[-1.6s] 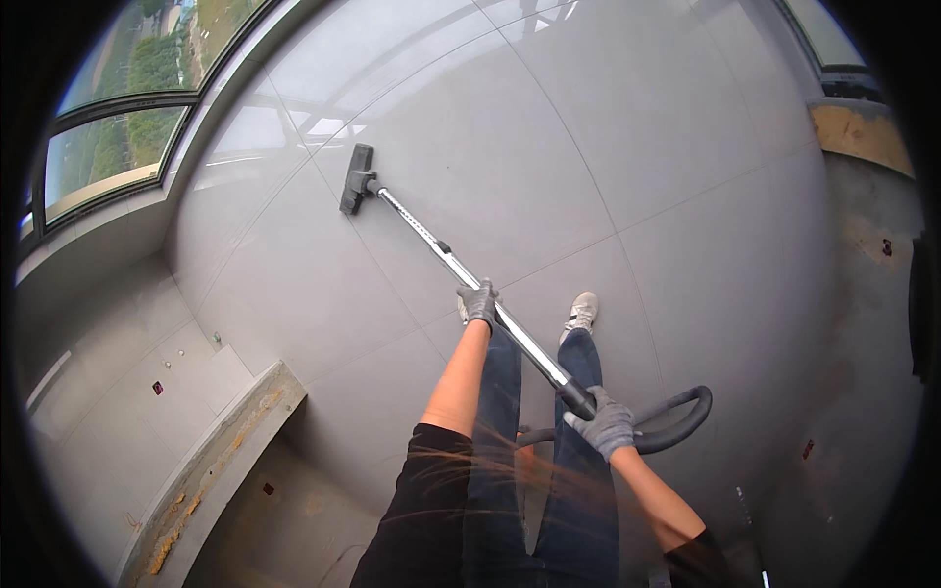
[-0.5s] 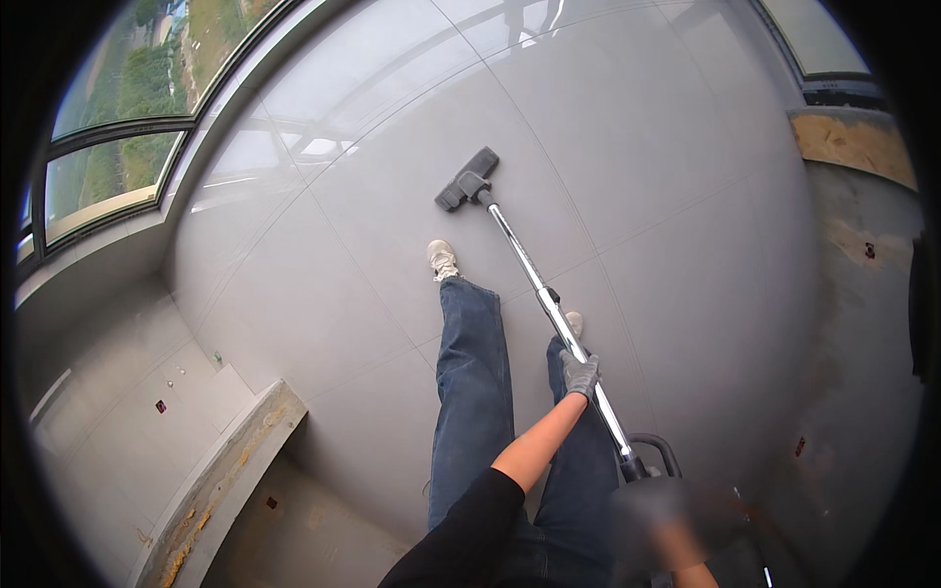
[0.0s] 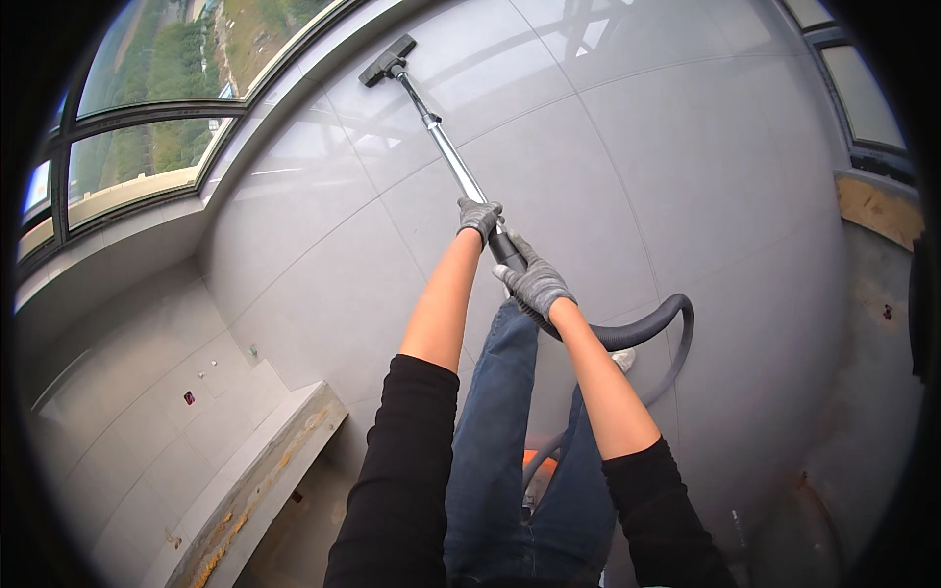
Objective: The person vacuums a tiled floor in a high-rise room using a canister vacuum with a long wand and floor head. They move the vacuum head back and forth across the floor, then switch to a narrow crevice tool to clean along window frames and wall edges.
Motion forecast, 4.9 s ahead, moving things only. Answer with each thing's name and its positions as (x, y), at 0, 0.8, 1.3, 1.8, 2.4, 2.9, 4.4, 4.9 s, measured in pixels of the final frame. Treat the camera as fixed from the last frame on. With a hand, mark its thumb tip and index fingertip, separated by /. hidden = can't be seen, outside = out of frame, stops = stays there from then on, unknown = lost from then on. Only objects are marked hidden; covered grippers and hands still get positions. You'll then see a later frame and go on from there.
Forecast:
metal vacuum wand with floor head and hose: (457, 169) (430, 156) (516, 213) (520, 147) (599, 193) (636, 252) (542, 179) (522, 276)
left hand: (500, 207)/(479, 206) (468, 186)/(445, 188) (559, 290)/(517, 270) (550, 210)/(521, 196) (629, 268)/(588, 247) (655, 330)/(621, 304) (543, 243)/(528, 235) (522, 338)/(501, 317)
right hand: (503, 280)/(519, 245) (486, 299)/(507, 267) (557, 421)/(585, 396) (532, 333)/(566, 315) (640, 387)/(667, 366) (673, 449)/(696, 415) (537, 392)/(576, 347) (456, 475)/(507, 447)

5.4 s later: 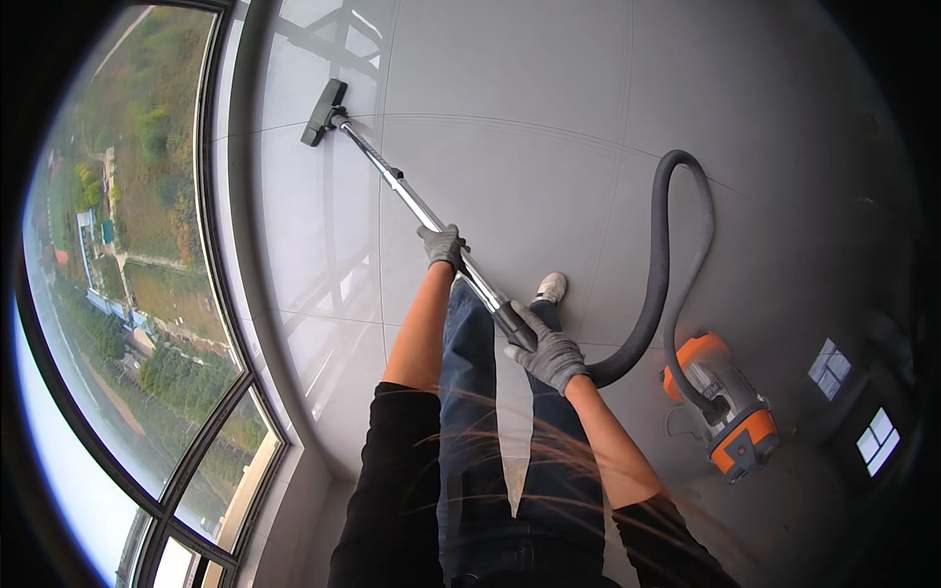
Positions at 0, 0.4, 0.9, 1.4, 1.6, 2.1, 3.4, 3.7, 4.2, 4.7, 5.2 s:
metal vacuum wand with floor head and hose: (419, 210) (528, 293) (305, 176) (264, 205) (241, 208) (213, 192) (233, 40) outside outside (246, 3) (247, 63)
left hand: (455, 229)/(432, 228) (577, 332)/(551, 327) (350, 200)/(335, 203) (296, 248)/(278, 240) (262, 251)/(248, 240) (215, 240)/(208, 220) (233, 78)/(232, 75) outside outside (247, 37)/(243, 35) (255, 103)/(248, 104)
right hand: (511, 356)/(522, 306) (619, 465)/(631, 420) (368, 300)/(388, 250) (261, 352)/(279, 350) (217, 359)/(230, 350) (163, 346)/(176, 335) (132, 159)/(172, 141) (165, 44)/(204, 29) (192, 5)/outside (146, 93)/(189, 75) (134, 186)/(183, 158)

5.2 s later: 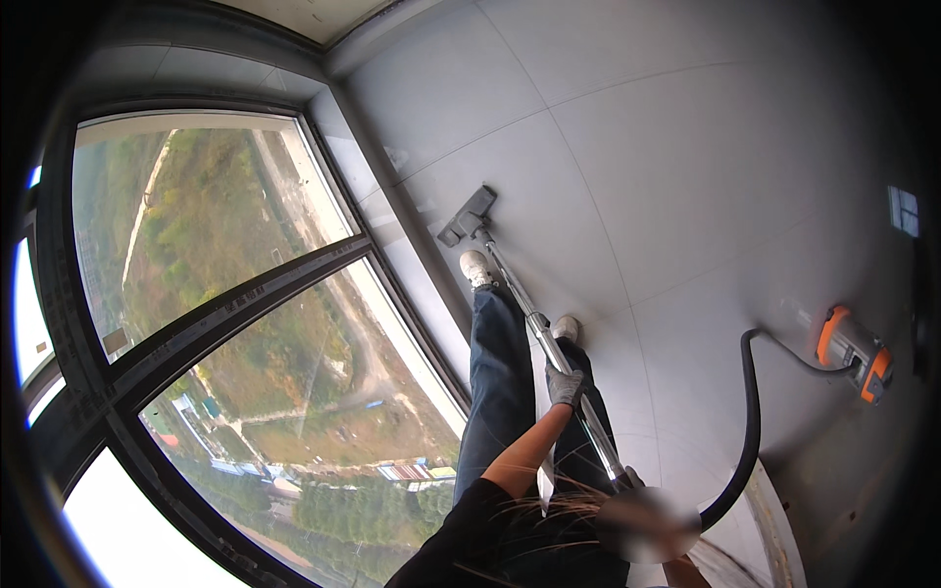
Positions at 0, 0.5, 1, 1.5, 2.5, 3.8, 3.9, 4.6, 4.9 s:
metal vacuum wand with floor head and hose: (547, 343) (471, 272) (389, 148) (433, 212) (509, 162) outside outside outside outside
left hand: (573, 371)/(552, 368) (493, 303)/(475, 298) (415, 170)/(399, 171) (461, 234)/(440, 234) (554, 154)/(547, 165) outside/(477, 3) outside outside outside
right hand: (609, 511)/(629, 468) (516, 442)/(538, 396) (411, 272)/(429, 233) (494, 374)/(508, 327) (697, 277)/(680, 208) outside outside outside outside

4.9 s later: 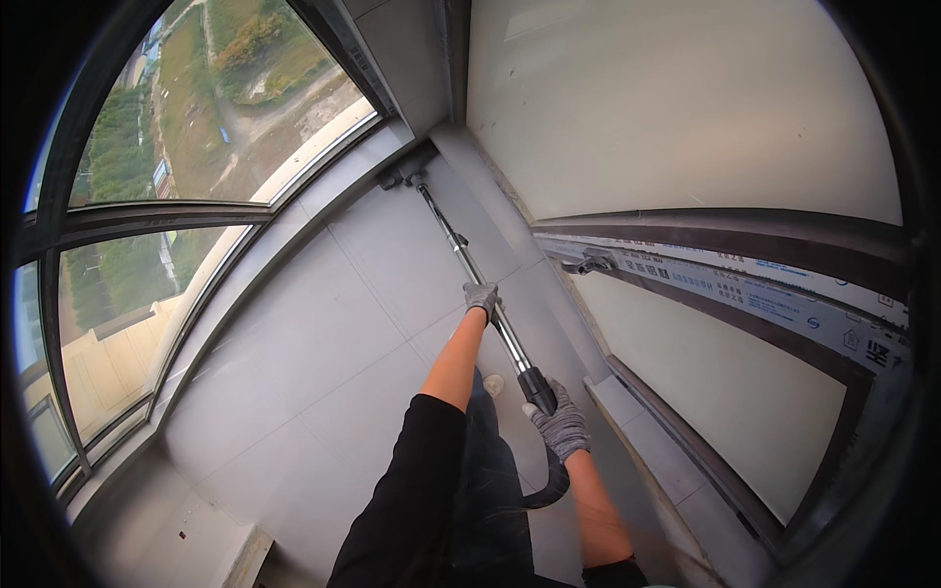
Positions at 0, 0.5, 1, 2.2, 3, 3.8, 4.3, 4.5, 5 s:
metal vacuum wand with floor head and hose: (469, 269) (507, 372) (461, 260) (541, 393) (472, 278) (532, 350) (562, 396) (567, 411) (584, 456)
left hand: (493, 286)/(488, 289) (534, 399)/(525, 403) (491, 281)/(483, 284) (564, 405)/(554, 407) (509, 299)/(480, 291) (562, 393)/(549, 379) (581, 428)/(570, 420) (579, 439)/(571, 431) (604, 471)/(585, 459)
right hand: (522, 411)/(548, 383) (548, 523)/(572, 499) (520, 402)/(531, 376) (609, 514)/(588, 520) (537, 378)/(525, 392) (606, 459)/(585, 462) (631, 499)/(613, 503) (631, 511)/(613, 515) (633, 546)/(615, 547)

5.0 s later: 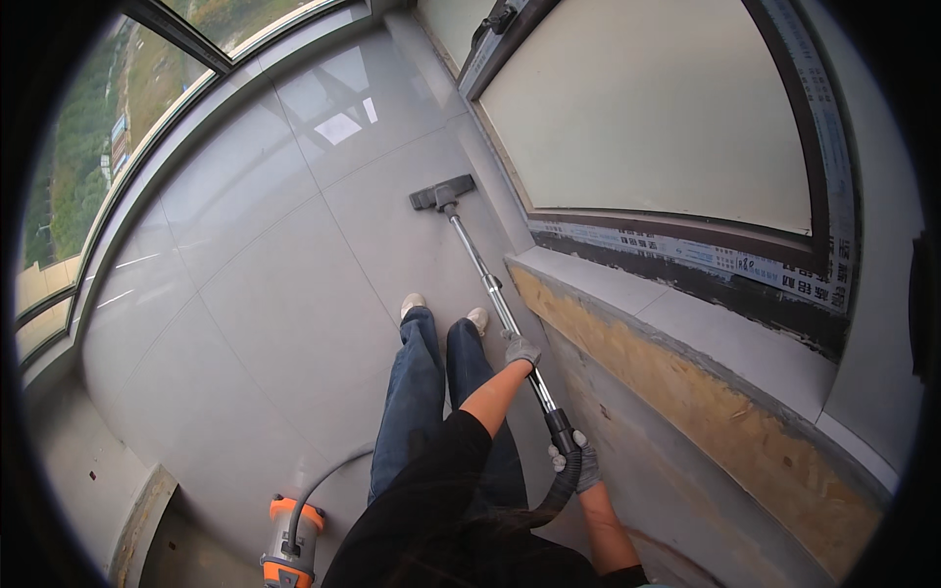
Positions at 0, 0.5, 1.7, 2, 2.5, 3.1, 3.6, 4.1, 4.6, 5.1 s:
metal vacuum wand with floor head and hose: (501, 306) (528, 375) (469, 223) (468, 216) (488, 262) (513, 316) (527, 359) (490, 381) (409, 389) (412, 354)
left hand: (531, 350)/(506, 335) (553, 401)/(532, 389) (488, 253)/(480, 255) (478, 248)/(477, 258) (494, 314)/(492, 314) (515, 359)/(511, 350) (530, 403)/(529, 394) (473, 430)/(471, 415) (390, 418)/(379, 391) (379, 367)/(380, 333)
right hand: (581, 431)/(554, 435) (591, 483)/(568, 485) (529, 322)/(507, 332) (511, 296)/(491, 300) (539, 357)/(517, 357) (567, 411)/(549, 414) (575, 452)/(556, 451) (517, 488)/(498, 481) (359, 507)/(354, 495) (315, 443)/(326, 439)

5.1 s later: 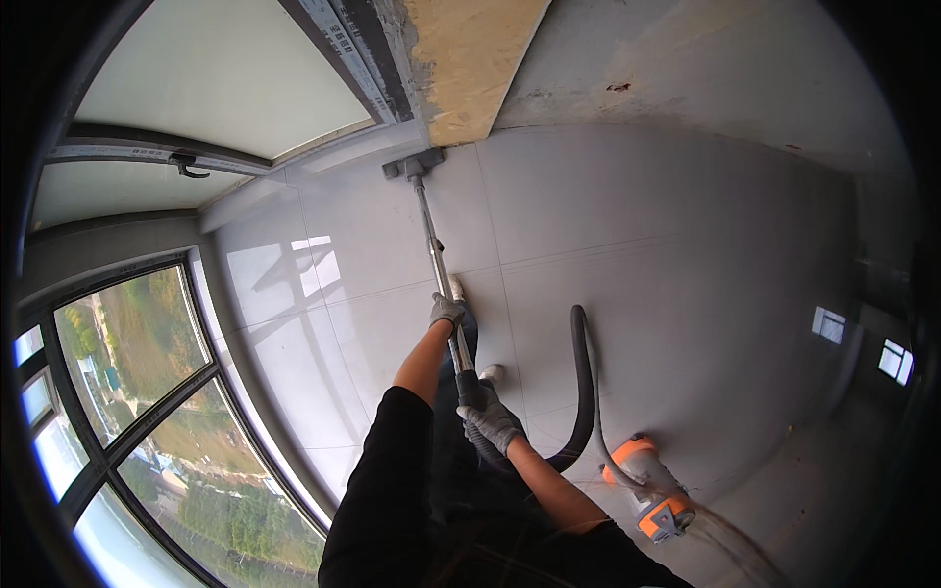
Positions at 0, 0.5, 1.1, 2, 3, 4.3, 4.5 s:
metal vacuum wand with floor head and hose: (441, 273) (520, 408) (485, 289) (503, 347) (553, 465) (525, 431) (520, 385)
left hand: (458, 309)/(432, 294) (536, 442)/(510, 424) (496, 310)/(482, 304) (514, 383)/(497, 372) (566, 493)/(548, 486) (526, 454)/(511, 444) (523, 406)/(510, 399)
right hand: (459, 411)/(467, 398) (543, 529)/(553, 518) (513, 409)/(521, 407) (513, 480)/(523, 477) (570, 570)/(575, 565) (529, 550)/(530, 544) (521, 502)/(524, 499)

